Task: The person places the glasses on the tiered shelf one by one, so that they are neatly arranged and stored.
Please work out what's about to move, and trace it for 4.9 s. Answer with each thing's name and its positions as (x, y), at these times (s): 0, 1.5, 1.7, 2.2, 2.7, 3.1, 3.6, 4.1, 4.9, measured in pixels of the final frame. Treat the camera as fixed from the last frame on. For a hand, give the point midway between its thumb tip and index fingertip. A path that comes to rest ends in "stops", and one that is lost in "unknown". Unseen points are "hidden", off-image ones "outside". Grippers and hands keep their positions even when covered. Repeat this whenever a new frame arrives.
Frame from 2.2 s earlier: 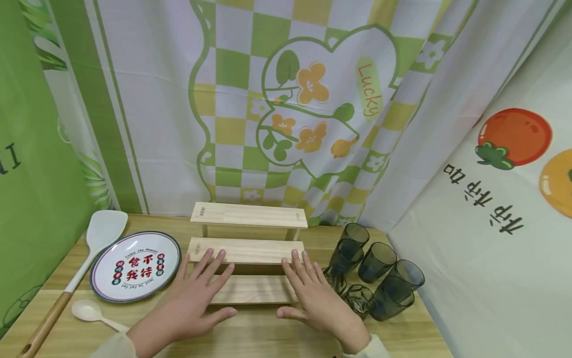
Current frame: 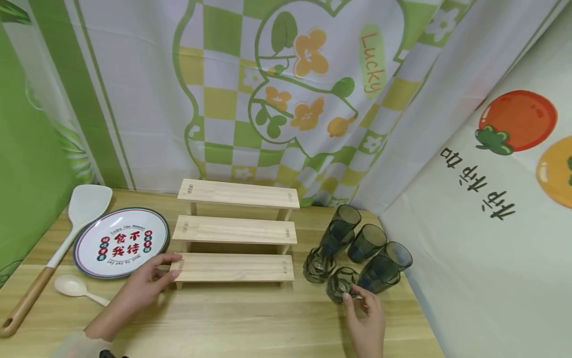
short textured smoky glass: (341, 284) (340, 294) (341, 293) (293, 237) (215, 182) (201, 180) stops
right hand: (353, 287) (339, 281) (339, 278) (287, 228) (210, 171) (195, 168) (281, 192) (325, 248) (319, 251)

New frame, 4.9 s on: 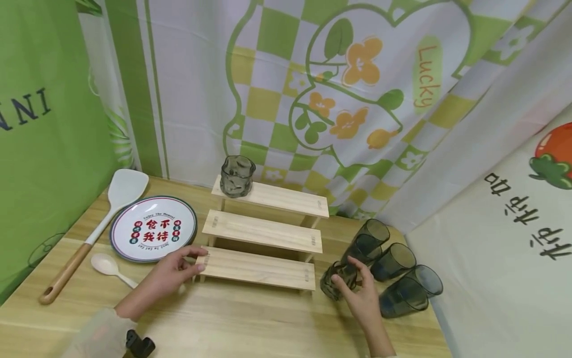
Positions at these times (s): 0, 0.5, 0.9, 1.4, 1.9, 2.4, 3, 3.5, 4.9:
short textured smoky glass: (339, 280) (338, 285) (339, 289) (338, 290) (342, 285) (335, 220) (310, 191) stops
right hand: (345, 264) (342, 269) (340, 275) (338, 279) (343, 268) (336, 208) (309, 179) (331, 194) (357, 239)

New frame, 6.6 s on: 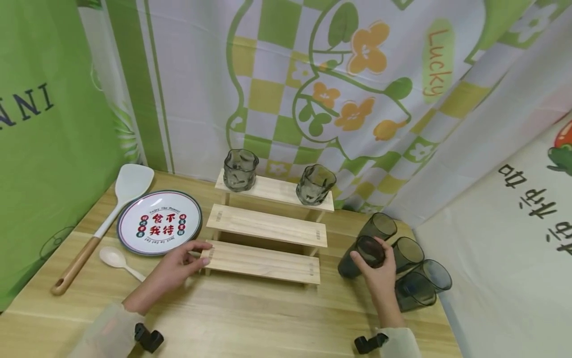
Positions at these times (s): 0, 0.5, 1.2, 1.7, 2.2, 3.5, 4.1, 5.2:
smooth blue-gray tumbler: (360, 258) (348, 246) (242, 207) (239, 206) (234, 201) stops
smooth blue-gray tumbler: (380, 228) (380, 228) (380, 228) (380, 228) (380, 228) (373, 231) (361, 224) (354, 233)
right hand: (366, 244) (351, 230) (244, 191) (250, 201) (244, 197) (379, 215) (376, 215) (363, 217)

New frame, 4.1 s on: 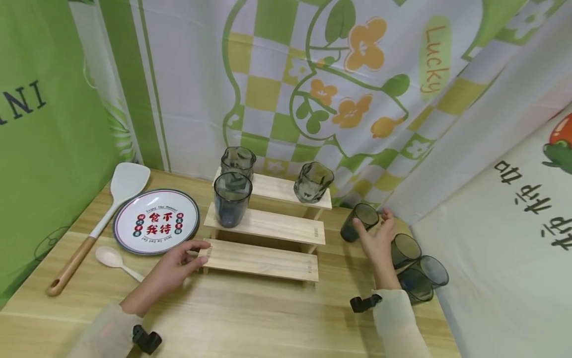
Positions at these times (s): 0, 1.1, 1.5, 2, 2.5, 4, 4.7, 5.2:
smooth blue-gray tumbler: (359, 222) (352, 230) (352, 234) (355, 242) (330, 221) (307, 214) stops
smooth blue-gray tumbler: (416, 286) (416, 286) (416, 286) (416, 286) (416, 286) (416, 286) (406, 290) (377, 278)
right hand: (373, 212) (360, 215) (357, 222) (360, 226) (332, 205) (329, 211) (417, 265) (386, 256)

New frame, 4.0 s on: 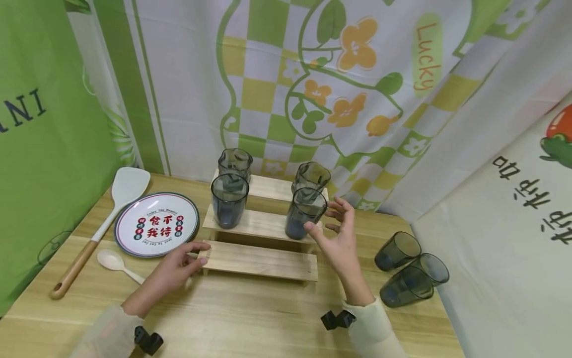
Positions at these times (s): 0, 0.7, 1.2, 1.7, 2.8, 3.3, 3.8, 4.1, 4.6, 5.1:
smooth blue-gray tumbler: (405, 287) (403, 287) (375, 276) (369, 275) (355, 278) (266, 268) (234, 248) (233, 246) (227, 244) (226, 243)
right hand: (325, 210) (416, 263) (385, 255) (375, 259) (358, 263) (264, 254) (230, 234) (237, 241) (235, 243) (286, 261)

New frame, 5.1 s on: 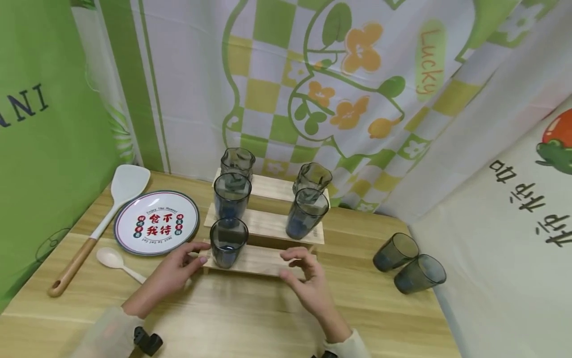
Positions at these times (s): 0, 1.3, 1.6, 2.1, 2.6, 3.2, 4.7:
smooth blue-gray tumbler: (395, 253) (373, 253) (371, 258) (371, 259) (370, 262) (342, 263) (274, 246)
right hand: (288, 260) (378, 231) (380, 234) (380, 244) (374, 250) (347, 249) (281, 255)

